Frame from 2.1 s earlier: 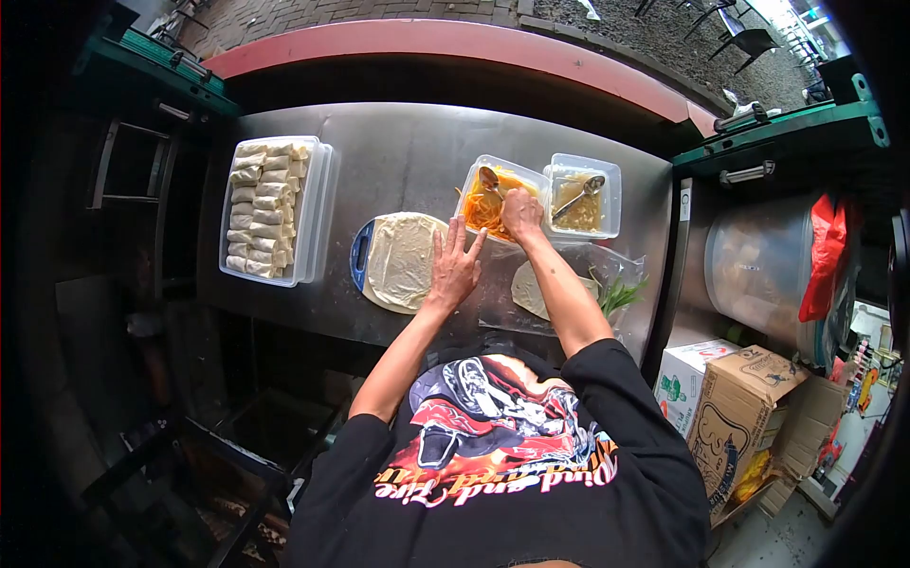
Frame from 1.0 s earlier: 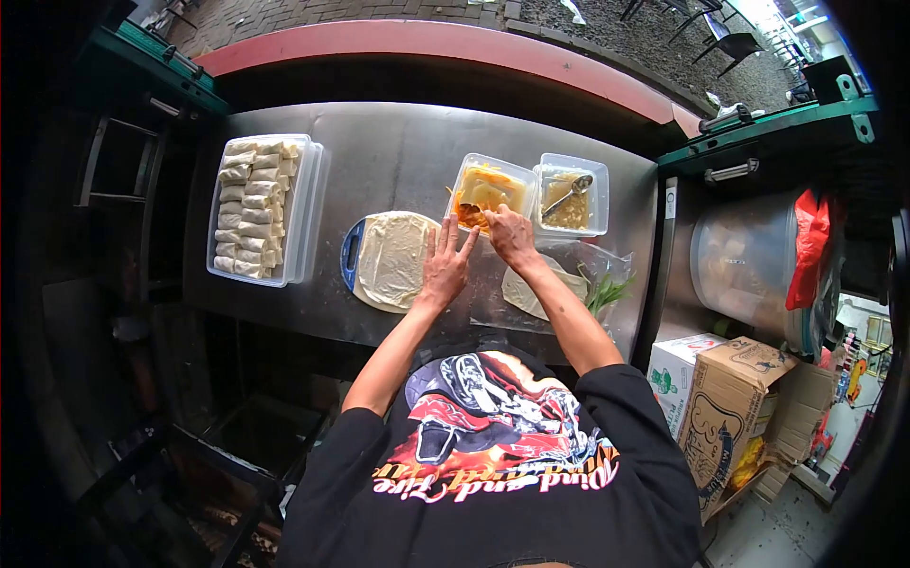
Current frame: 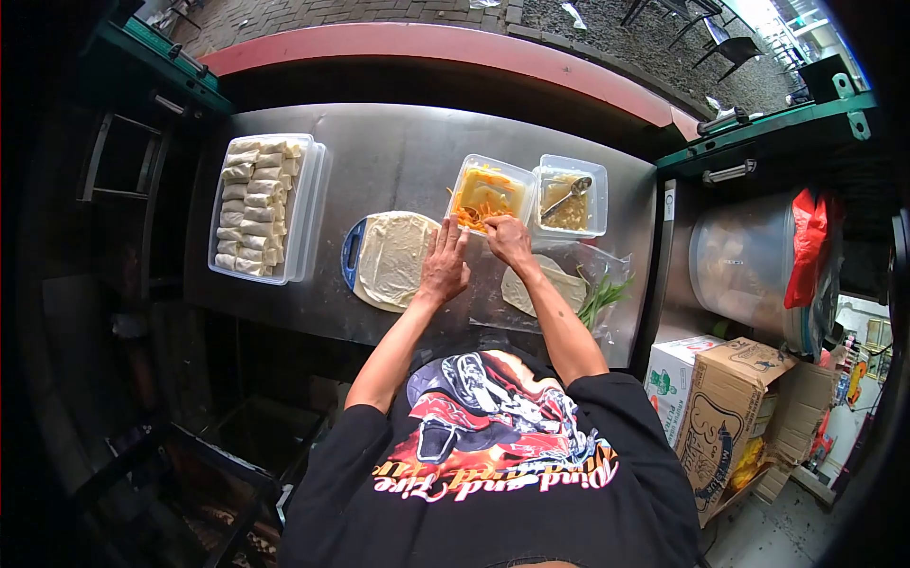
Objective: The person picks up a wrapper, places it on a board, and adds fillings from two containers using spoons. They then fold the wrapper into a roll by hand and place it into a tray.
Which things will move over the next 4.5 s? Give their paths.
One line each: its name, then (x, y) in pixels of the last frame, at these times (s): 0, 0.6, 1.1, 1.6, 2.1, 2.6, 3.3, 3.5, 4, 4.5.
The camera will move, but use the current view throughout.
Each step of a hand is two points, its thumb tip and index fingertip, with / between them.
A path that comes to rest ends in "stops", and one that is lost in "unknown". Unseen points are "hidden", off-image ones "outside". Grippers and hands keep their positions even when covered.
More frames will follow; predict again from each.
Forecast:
orange-stained metal spoon: (481, 222) (483, 225) (486, 211) (493, 213) (506, 202) (503, 212) (474, 240) (460, 247) (490, 221) (441, 261)
left hand: (462, 265)/(465, 227) (458, 269)/(462, 238) (462, 229)/(463, 213) (461, 227)/(457, 226) (458, 228)/(455, 227) (448, 257)/(448, 234) (378, 311)/(372, 288) (371, 313)/(366, 291) (361, 318)/(359, 295) (356, 316)/(356, 298)
right hand: (490, 228)/(486, 224) (488, 228)/(488, 227) (493, 215)/(493, 212) (499, 217)/(497, 216) (516, 215)/(514, 212) (513, 223)/(515, 218) (472, 261)/(472, 254) (455, 269)/(454, 262) (475, 246)/(476, 239) (427, 285)/(426, 277)

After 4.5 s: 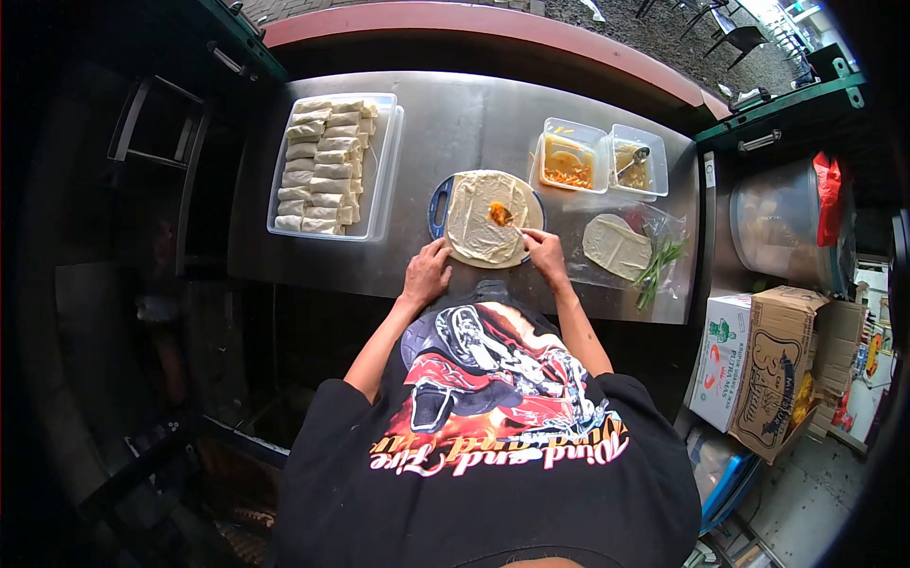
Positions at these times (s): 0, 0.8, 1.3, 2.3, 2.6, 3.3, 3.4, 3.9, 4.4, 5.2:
orange-stained metal spoon: (515, 226) (500, 235) (544, 204) (552, 173) (556, 157) stops
left hand: (450, 270)/(450, 250) (450, 269)/(451, 251) (458, 266)/(455, 252) (529, 236)/(526, 216) (577, 234)/(576, 229) (625, 212)/(633, 186) (625, 211)/(634, 185) (629, 207)/(636, 185) (630, 182)/(629, 199) (623, 192)/(631, 198)
right hand: (525, 236)/(521, 229) (519, 251)/(512, 239) (562, 222)/(557, 211) (573, 195)/(566, 189) (606, 192)/(599, 190) (637, 166)/(636, 168) (635, 166)/(635, 168) (640, 160)/(640, 165) (650, 163)/(647, 162) (663, 189)/(658, 178)

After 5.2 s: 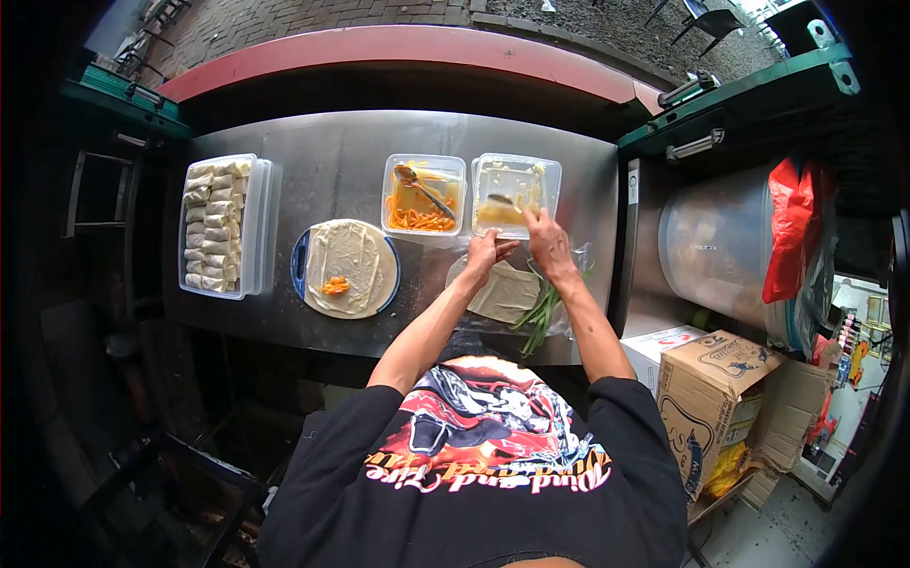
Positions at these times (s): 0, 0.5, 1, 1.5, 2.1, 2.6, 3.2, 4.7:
shiny metal spoon: (513, 204) (501, 202) (525, 213) (534, 220) (494, 221) (488, 215) (478, 210) (497, 212)
right hand: (538, 223)/(533, 209) (521, 223)/(511, 205) (547, 226)/(546, 222) (545, 228)/(546, 229) (506, 231)/(502, 228) (493, 225)/(492, 227) (479, 227)/(483, 221) (501, 225)/(501, 218)

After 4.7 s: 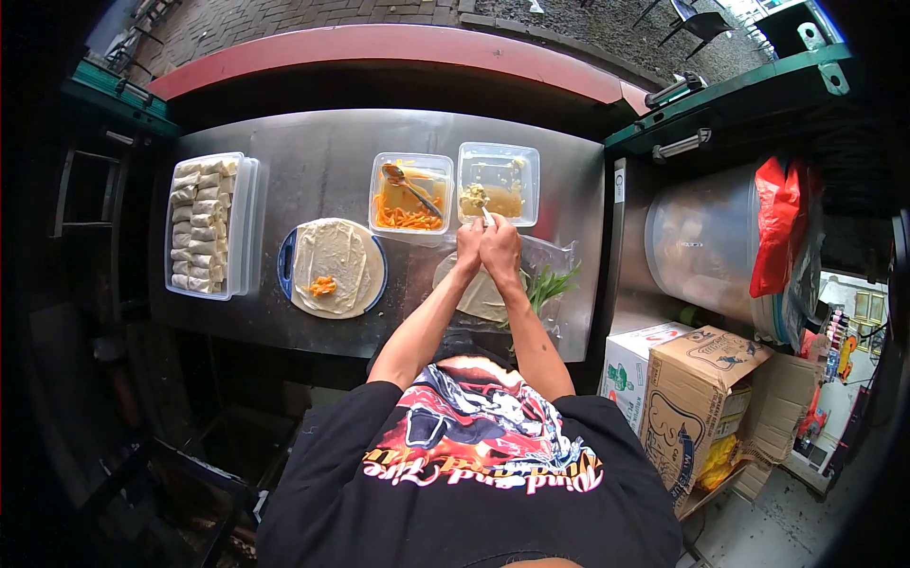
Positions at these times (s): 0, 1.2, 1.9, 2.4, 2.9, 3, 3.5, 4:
shiny metal spoon: (485, 210) (438, 266) (337, 299) (331, 301) (339, 293) (355, 283) (481, 230) (482, 221)
left hand: (484, 220)/(487, 232) (363, 330)/(367, 332) (337, 352)/(336, 330) (331, 346)/(331, 328) (333, 347)/(332, 329) (333, 345)/(332, 329) (346, 345)/(342, 329) (351, 346)/(345, 332)
right hand: (489, 223)/(488, 216) (459, 283)/(454, 273) (362, 307)/(357, 294) (368, 317)/(352, 302) (365, 301)/(360, 287) (381, 296)/(376, 288) (487, 241)/(483, 231) (482, 228)/(483, 217)

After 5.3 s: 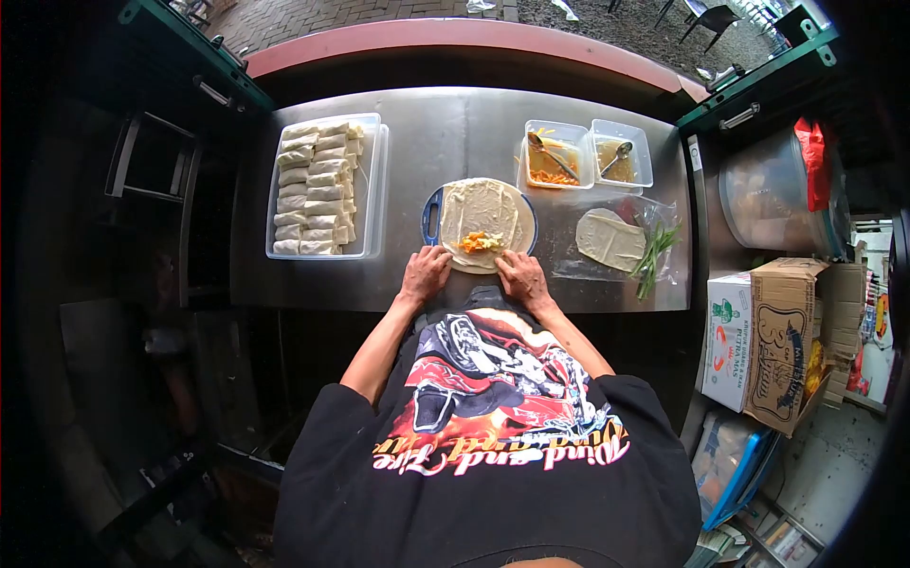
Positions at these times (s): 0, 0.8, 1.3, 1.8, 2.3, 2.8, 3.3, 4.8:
left hand: (449, 267)/(453, 256) (451, 260)/(447, 255) (458, 259)/(454, 254) (454, 255)/(453, 250) (455, 230)/(453, 229) (453, 222)/(451, 216) (439, 227)/(436, 222) (479, 237)/(476, 230)
right hand: (500, 272)/(499, 260) (502, 261)/(503, 259) (503, 252)/(504, 247) (507, 253)/(505, 243) (511, 235)/(511, 232) (510, 226)/(507, 213) (484, 249)/(475, 226) (520, 236)/(528, 230)

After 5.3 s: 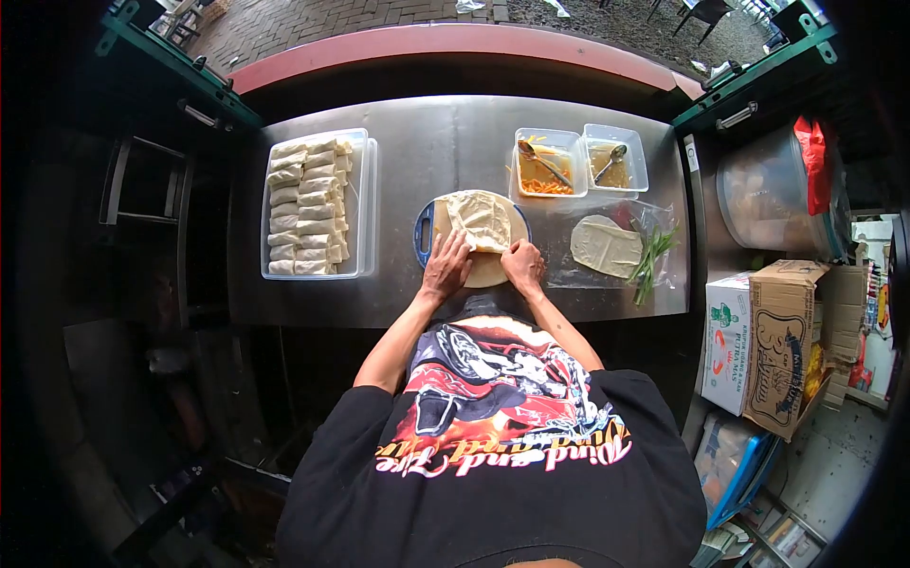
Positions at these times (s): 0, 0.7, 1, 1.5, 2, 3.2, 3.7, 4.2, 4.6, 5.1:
thin spring roll wrapper: (481, 224) (475, 223) (470, 224) (471, 220) (473, 214) (474, 206) (474, 205) (471, 200) (466, 203) (471, 214)
left hand: (469, 261)/(468, 245) (465, 261)/(466, 243) (463, 253)/(465, 244) (464, 248)/(465, 238) (463, 224)/(461, 215) (459, 220)/(459, 209) (457, 217)/(459, 204) (457, 199)/(450, 190) (458, 218)/(463, 225) (472, 220)/(472, 223)
right hand: (509, 249)/(514, 250) (491, 239)/(491, 228) (481, 252)/(476, 238) (487, 250)/(476, 231) (491, 228)/(485, 214) (492, 215)/(490, 206) (492, 218)/(489, 204) (488, 205)/(490, 194) (484, 213)/(479, 197) (473, 230)/(479, 226)

